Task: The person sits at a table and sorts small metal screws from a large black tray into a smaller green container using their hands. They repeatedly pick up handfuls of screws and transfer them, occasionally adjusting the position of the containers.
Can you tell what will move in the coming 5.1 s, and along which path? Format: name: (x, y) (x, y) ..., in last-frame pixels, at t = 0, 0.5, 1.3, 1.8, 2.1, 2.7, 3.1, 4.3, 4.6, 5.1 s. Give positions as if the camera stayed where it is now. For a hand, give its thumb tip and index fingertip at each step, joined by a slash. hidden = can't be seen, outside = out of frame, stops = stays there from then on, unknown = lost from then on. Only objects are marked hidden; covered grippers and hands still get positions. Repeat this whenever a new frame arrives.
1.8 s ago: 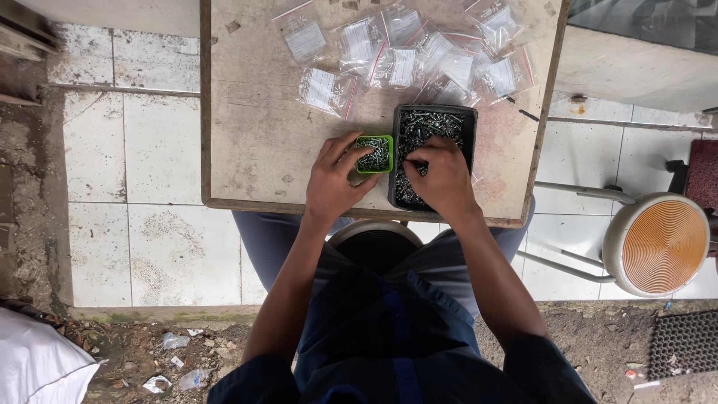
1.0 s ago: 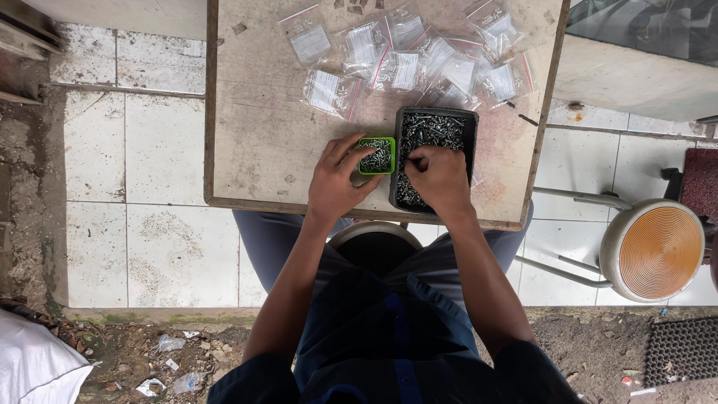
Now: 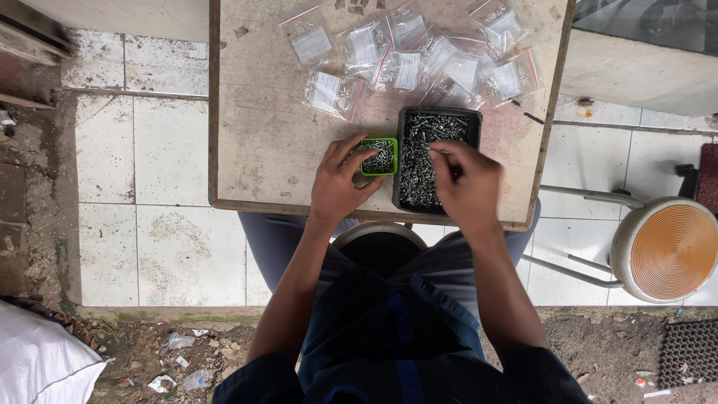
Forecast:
right hand: (435, 152)/(428, 149) (421, 170)/(422, 154) (434, 157)/(425, 150) (439, 170)/(431, 162) (435, 171)/(427, 163) (449, 151)/(444, 138) (477, 146)/(466, 139) (438, 165)/(434, 161) (435, 167)/(429, 162) (436, 167)/(435, 163)

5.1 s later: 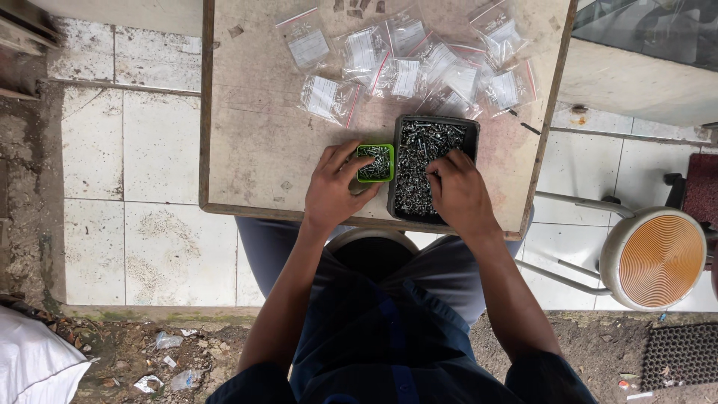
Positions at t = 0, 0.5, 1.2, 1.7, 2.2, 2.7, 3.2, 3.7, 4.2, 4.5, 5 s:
right hand: (431, 175)/(430, 171) (441, 178)/(444, 176) (455, 176)/(461, 174) (461, 171)/(456, 166) (451, 168)/(452, 164) (459, 159)/(455, 156) (451, 169)/(450, 157) (464, 179)/(458, 174) (443, 187)/(442, 182) (440, 182)/(441, 180) (478, 173)/(487, 165)

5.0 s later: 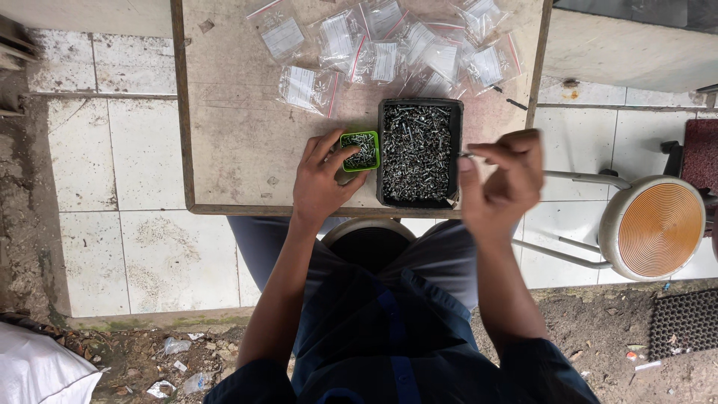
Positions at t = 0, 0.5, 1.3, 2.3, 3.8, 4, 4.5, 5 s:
right hand: (461, 154)/(469, 145) (470, 150)/(469, 141) (440, 163)/(439, 160) (395, 172)/(399, 160) (422, 146)/(413, 146) (414, 147)/(409, 146) (405, 149)/(405, 147) (406, 150)/(409, 149)

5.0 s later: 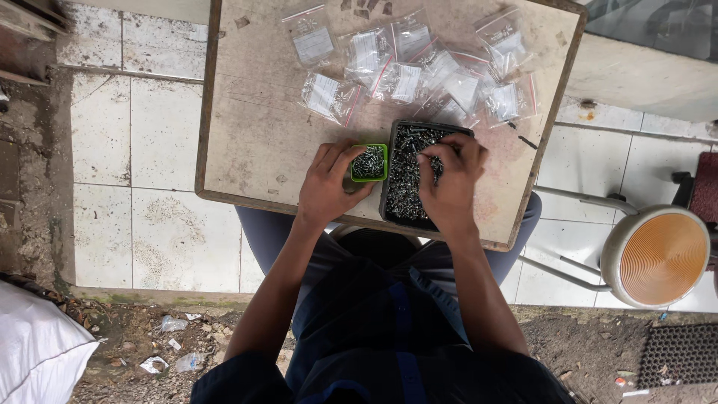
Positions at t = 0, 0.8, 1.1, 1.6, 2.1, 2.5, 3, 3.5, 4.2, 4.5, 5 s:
small metal screw: hidden hidden hidden hidden hidden hidden hidden hidden (446, 159) (437, 155) (426, 142)
left hand: (373, 177)/(367, 146) (262, 129)/(221, 108) (245, 131)/(203, 114) (255, 126)/(211, 112) (393, 194)/(386, 132) (381, 167)/(381, 129) (379, 167)/(384, 135) (378, 167)/(386, 140) (374, 167)/(382, 148) (376, 166)/(383, 146) (376, 167)/(383, 136)
right hand: (424, 157)/(426, 157) (518, 169)/(540, 164) (539, 142)/(550, 133) (547, 125)/(556, 114) (510, 145)/(512, 132) (421, 154)/(417, 147) (414, 150)/(413, 149) (414, 149)/(409, 146) (444, 166)/(451, 164) (433, 163)/(442, 157) (435, 143)/(427, 135)

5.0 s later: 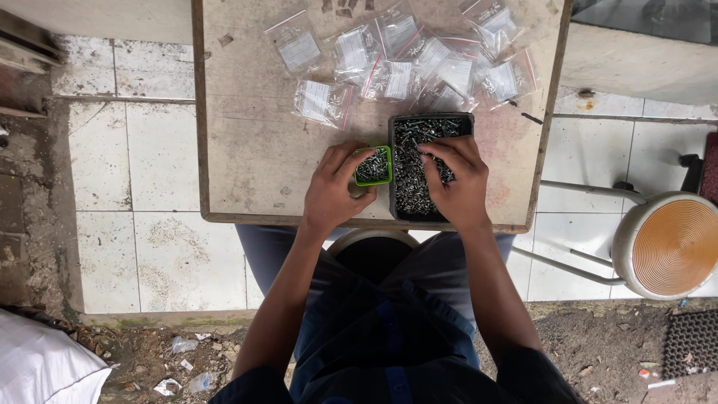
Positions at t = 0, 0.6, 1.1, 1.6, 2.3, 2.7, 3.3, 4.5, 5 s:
small metal screw: (420, 150) (400, 159) (390, 165) hidden hidden hidden hidden hidden hidden
left hand: (371, 178)/(375, 147) (373, 179)/(376, 154) (373, 179)/(373, 148) (372, 181)/(374, 149) (373, 181)/(375, 150) (373, 181)/(375, 150) (374, 177)/(376, 149) (373, 178)/(376, 160) (372, 181)/(375, 162)
right hand: (429, 151)/(420, 144) (407, 159)/(404, 158) (393, 167)/(388, 155) (474, 160)/(468, 147) (456, 162)/(456, 155) (444, 168)/(443, 167) (466, 161)/(440, 160) (450, 174)/(448, 172) (448, 176)/(445, 173)

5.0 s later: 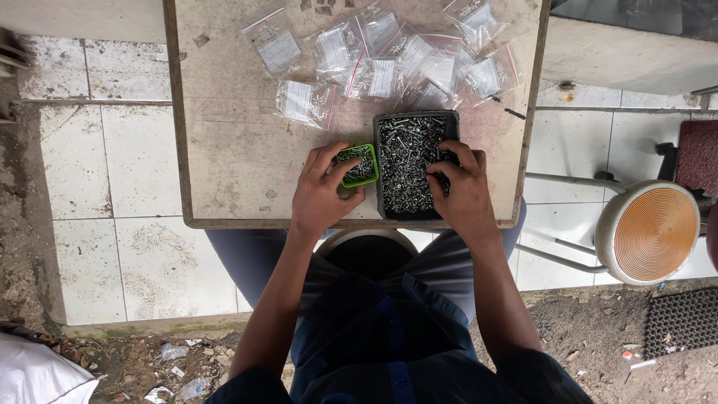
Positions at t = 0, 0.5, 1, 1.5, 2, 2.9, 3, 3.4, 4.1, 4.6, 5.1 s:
right hand: (432, 175)/(430, 172) (434, 173)/(434, 171) (421, 160)/(412, 150) (435, 166)/(435, 166) (432, 170)/(431, 166) (436, 168)/(436, 169) (452, 168)/(449, 169) (475, 191)/(481, 195) (414, 173)/(413, 166) (413, 173)/(413, 171) (456, 160)/(449, 166)

